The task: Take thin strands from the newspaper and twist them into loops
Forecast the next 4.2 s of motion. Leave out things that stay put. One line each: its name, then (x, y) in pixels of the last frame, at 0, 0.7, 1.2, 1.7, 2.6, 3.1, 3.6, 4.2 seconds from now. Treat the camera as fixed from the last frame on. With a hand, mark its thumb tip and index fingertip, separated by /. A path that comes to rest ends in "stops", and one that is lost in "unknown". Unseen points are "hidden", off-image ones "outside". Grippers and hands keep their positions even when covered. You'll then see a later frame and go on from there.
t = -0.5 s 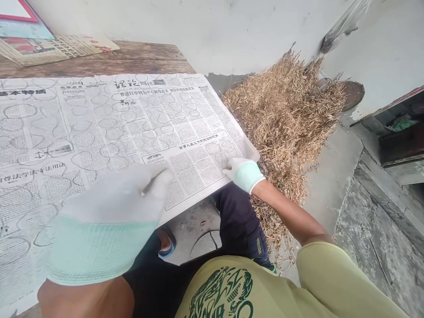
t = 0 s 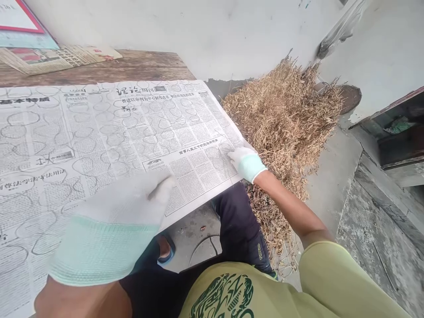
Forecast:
right hand: (233, 160)/(232, 161) (232, 146)/(237, 154) (237, 135)/(240, 139) (236, 126)/(239, 133) (243, 109)/(244, 116) (243, 107)/(243, 114) (240, 129)/(242, 137) (230, 165)/(233, 165)

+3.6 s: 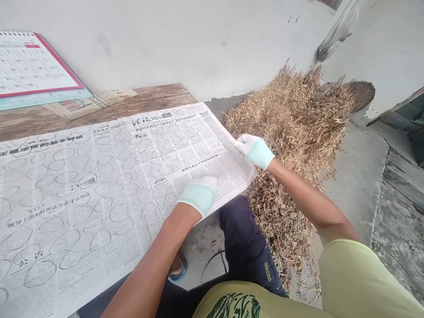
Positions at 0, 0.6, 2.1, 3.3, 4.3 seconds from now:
thin dark strand: hidden (231, 173) (150, 158) (158, 176) (157, 172)
left hand: (211, 190)/(213, 193) (189, 198)/(187, 212) (112, 178)/(113, 165) (156, 177)/(157, 190) (156, 174)/(159, 186)
right hand: (236, 143)/(239, 150) (230, 178)/(235, 177) (180, 148)/(171, 157) (159, 181)/(162, 186) (158, 172)/(158, 178)

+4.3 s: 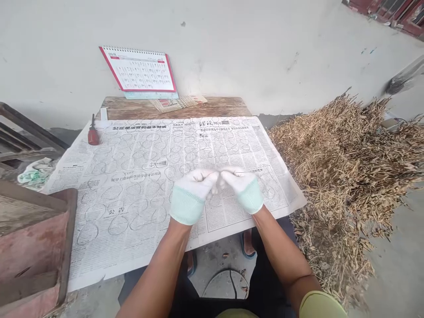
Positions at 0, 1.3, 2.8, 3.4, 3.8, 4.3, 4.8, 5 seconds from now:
left hand: (218, 175)/(217, 186) (212, 176)/(215, 184) (210, 174)/(213, 184) (207, 173)/(210, 182) (212, 177)/(217, 178) (212, 170)/(215, 178) (217, 173)/(221, 180) (212, 174)/(217, 180)
right hand: (221, 173)/(218, 179) (227, 174)/(223, 178) (222, 172)/(216, 183) (217, 182)/(213, 190) (219, 180)/(217, 191) (227, 169)/(224, 185) (234, 167)/(228, 168) (229, 170)/(222, 172)

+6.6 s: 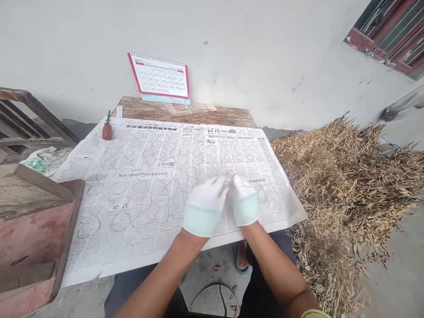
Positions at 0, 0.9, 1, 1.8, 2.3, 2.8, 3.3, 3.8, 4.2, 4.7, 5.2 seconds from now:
thin dark strand: (231, 178) (225, 178) (228, 178) (221, 181) (218, 182) (220, 184) (219, 185) (221, 187) (222, 187) (219, 184) (220, 182)
left hand: (224, 185)/(228, 181) (219, 182)/(220, 177) (222, 185)/(222, 191) (221, 177)/(219, 193) (215, 177)/(213, 194) (219, 179)/(216, 198) (218, 179)/(212, 199) (218, 180)/(210, 200) (217, 182)/(208, 203) (211, 176)/(202, 195) (212, 179)/(211, 192)
right hand: (232, 176)/(226, 180) (227, 177)/(221, 177) (230, 175)/(223, 175) (225, 183)/(219, 179) (222, 185)/(214, 185) (223, 186)/(216, 187) (224, 187)/(217, 185) (224, 192)/(220, 192) (231, 197)/(228, 201) (249, 182)/(227, 183) (225, 182)/(223, 176)

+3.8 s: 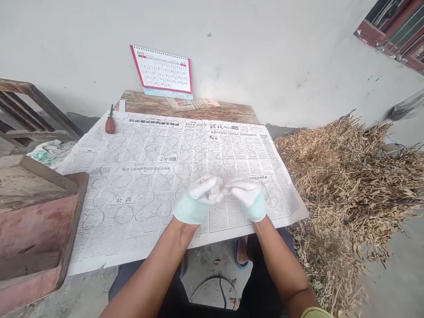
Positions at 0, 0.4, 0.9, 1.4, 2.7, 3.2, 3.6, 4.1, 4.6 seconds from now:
left hand: (220, 176)/(212, 195) (219, 178)/(210, 199) (213, 172)/(205, 191) (214, 175)/(213, 188) (218, 173)/(213, 191) (223, 175)/(222, 189) (223, 176)/(225, 187) (228, 179)/(226, 187) (230, 182)/(230, 191)
right hand: (226, 188)/(222, 188) (233, 194)/(230, 198) (252, 179)/(230, 179) (228, 178)/(225, 172) (235, 173)/(224, 181) (233, 175)/(227, 187) (232, 178)/(223, 175) (234, 181)/(226, 174) (230, 188)/(224, 184)

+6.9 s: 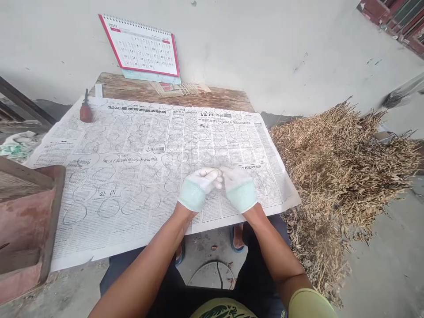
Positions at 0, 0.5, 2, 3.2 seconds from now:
right hand: (223, 172)/(217, 179) (234, 167)/(226, 164) (226, 170)/(217, 177) (224, 173)/(224, 185)

